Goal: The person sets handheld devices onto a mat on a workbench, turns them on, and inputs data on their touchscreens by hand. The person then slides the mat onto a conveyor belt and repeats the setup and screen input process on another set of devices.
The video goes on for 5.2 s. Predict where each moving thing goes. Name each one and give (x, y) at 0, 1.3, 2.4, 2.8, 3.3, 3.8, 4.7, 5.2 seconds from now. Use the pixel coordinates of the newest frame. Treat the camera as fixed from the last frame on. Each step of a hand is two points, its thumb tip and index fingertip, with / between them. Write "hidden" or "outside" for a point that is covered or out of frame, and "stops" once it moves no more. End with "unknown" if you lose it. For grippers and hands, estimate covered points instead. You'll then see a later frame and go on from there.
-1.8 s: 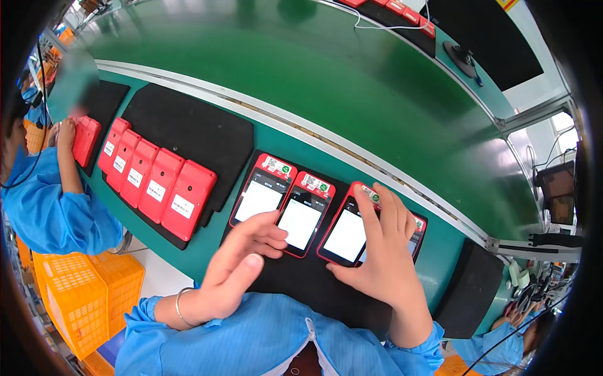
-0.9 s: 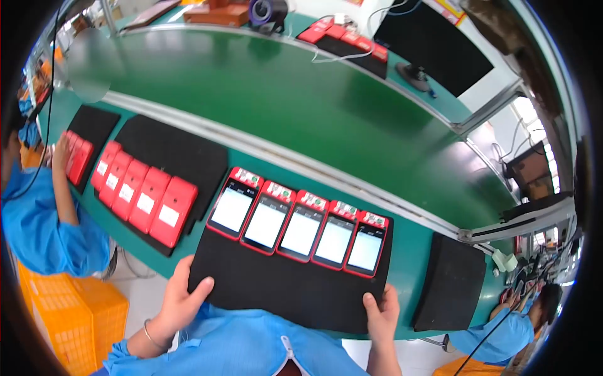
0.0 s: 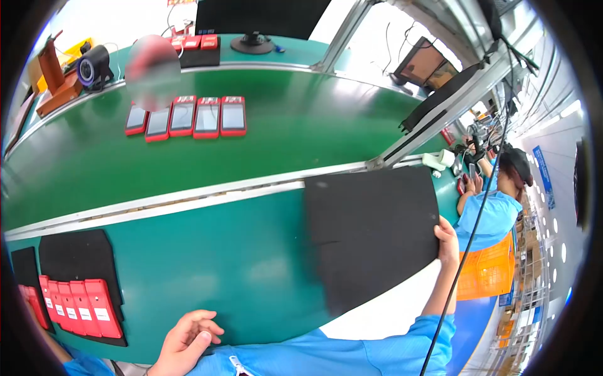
black foam mat: (372, 235) hidden (384, 219) stops
black foam mat with cut corners: (81, 282) hidden (200, 274) stops
red handheld terminal: (47, 298) hidden (136, 258) (134, 250) (135, 235) stops
red handheld terminal: (57, 303) hidden (187, 304) stops
red handheld terminal: (70, 306) hidden (218, 298) stops
red handheld terminal: (84, 307) hidden (202, 318) stops
red handheld terminal: (103, 308) hidden (271, 279) (266, 284) (181, 229) (162, 233) (158, 228) (158, 228)

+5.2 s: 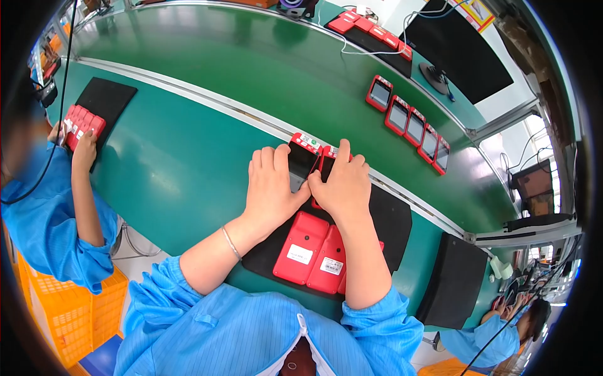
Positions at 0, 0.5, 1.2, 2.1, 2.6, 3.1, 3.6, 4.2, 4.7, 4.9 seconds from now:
red handheld terminal: (301, 164) (289, 167) stops
red handheld terminal: (301, 248) (305, 245) (287, 229) (386, 194) (379, 193) (364, 194) (363, 198) (363, 198) (357, 193) (350, 195)
red handheld terminal: (329, 260) (330, 259) (329, 259) (405, 214) (400, 210) (387, 206) (389, 212) stops
red handheld terminal: (343, 279) (343, 279) (343, 279) (343, 279) (343, 279) (343, 279) (376, 263) (427, 242) (421, 229) (419, 229)
left hand: (306, 181)/(287, 150) (305, 291)/(321, 254) (280, 263)/(269, 223) (378, 217)/(385, 182) (376, 212)/(377, 179) (365, 217)/(367, 180) (305, 206)/(311, 176) (351, 253)/(364, 233) (354, 226)/(368, 193) (361, 235)/(372, 205)
right hand: (318, 176)/(347, 143) (323, 289)/(331, 233) (331, 279)/(344, 255) (394, 219)/(411, 206) (388, 213)/(412, 198) (376, 208)/(402, 191) (353, 264)/(387, 237) (434, 242)/(420, 231) (400, 240)/(424, 222) (398, 240)/(423, 219)

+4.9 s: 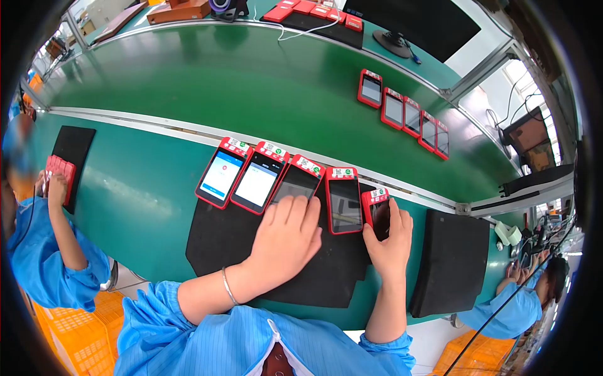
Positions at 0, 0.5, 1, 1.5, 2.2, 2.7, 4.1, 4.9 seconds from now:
red handheld terminal: (344, 200) (342, 196) (349, 202) (321, 209) stops
red handheld terminal: (379, 216) (374, 221) (382, 218) (359, 206) (359, 210) (367, 205) (352, 206) (342, 190)
left hand: (311, 232)/(314, 197) (347, 235)/(333, 192) (342, 240)/(342, 200) (209, 179)/(204, 156) (208, 179)/(207, 163) (207, 179)/(208, 162) (200, 176)/(205, 163) (204, 189)/(206, 163)
right hand: (367, 229)/(393, 200) (361, 231)/(399, 196) (370, 224)/(404, 194) (349, 219)/(381, 180) (357, 230)/(393, 199) (357, 224)/(391, 190) (343, 218)/(360, 190) (293, 218)/(289, 197)

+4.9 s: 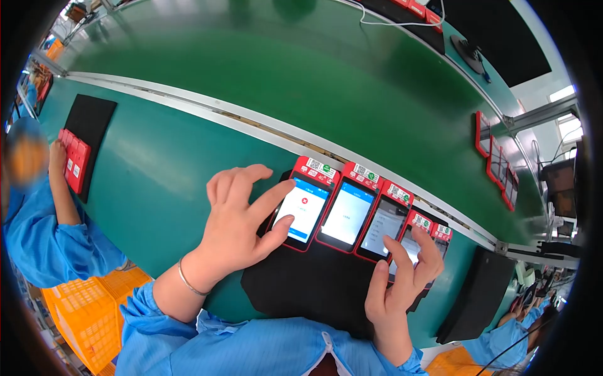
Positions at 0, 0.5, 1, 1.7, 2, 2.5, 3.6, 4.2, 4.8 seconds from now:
red handheld terminal: (437, 246) (437, 246) (437, 246) (429, 259) stops
left hand: (279, 219)/(286, 184) (263, 211)/(267, 174) (262, 234)/(270, 208) (269, 252)/(272, 214) (255, 260)/(274, 241) (267, 265)/(273, 237) (269, 266)/(274, 240) (270, 264)/(274, 239) (293, 268)/(286, 232)
right hand: (383, 265)/(386, 243) (409, 218)/(409, 182) (400, 220)/(404, 175) (445, 277)/(459, 251) (394, 303)/(410, 282) (395, 303)/(408, 283) (397, 304)/(410, 285) (397, 304)/(410, 285) (371, 289)/(372, 268)

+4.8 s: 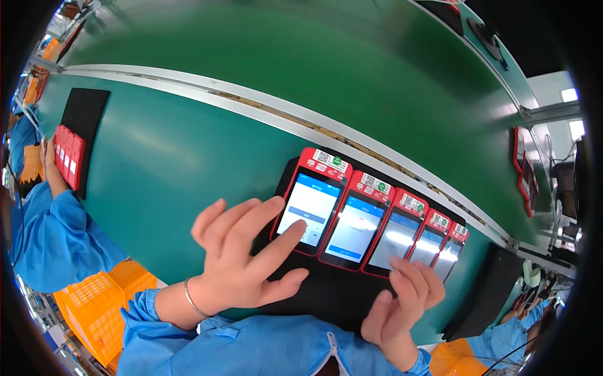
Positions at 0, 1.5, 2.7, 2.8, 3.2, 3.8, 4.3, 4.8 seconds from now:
left hand: (300, 271)/(293, 229) (268, 292)/(264, 252) (265, 291)/(265, 253) (265, 291)/(266, 253) (264, 291)/(266, 253) (264, 291)/(266, 253) (265, 287)/(266, 250) (272, 275)/(269, 240)
right hand: (384, 292)/(388, 272) (341, 285)/(333, 273) (335, 282)/(325, 270) (336, 283)/(326, 270) (340, 283)/(332, 268) (360, 277)/(356, 258) (377, 269)/(376, 243) (372, 277)/(368, 245)

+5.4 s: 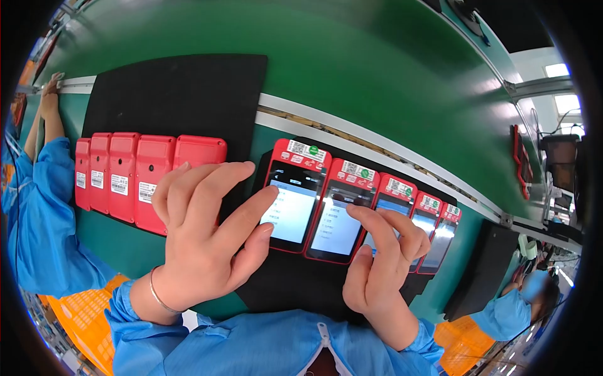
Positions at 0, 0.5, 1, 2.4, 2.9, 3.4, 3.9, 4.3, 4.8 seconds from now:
left hand: (251, 229)/(263, 196) (270, 240)/(276, 200) (354, 268)/(369, 230) (372, 278)/(372, 245) (366, 302)/(362, 273) (370, 306)/(366, 280) (362, 303)/(361, 278) (360, 293)/(357, 264) (352, 284)/(356, 256)
right hand: (364, 257)/(361, 213) (403, 259)/(404, 224) (437, 256)/(441, 226) (446, 259)/(451, 234) (443, 268)/(450, 249) (438, 265)/(450, 241) (415, 289)/(417, 276) (404, 291)/(402, 280) (404, 289)/(400, 276)

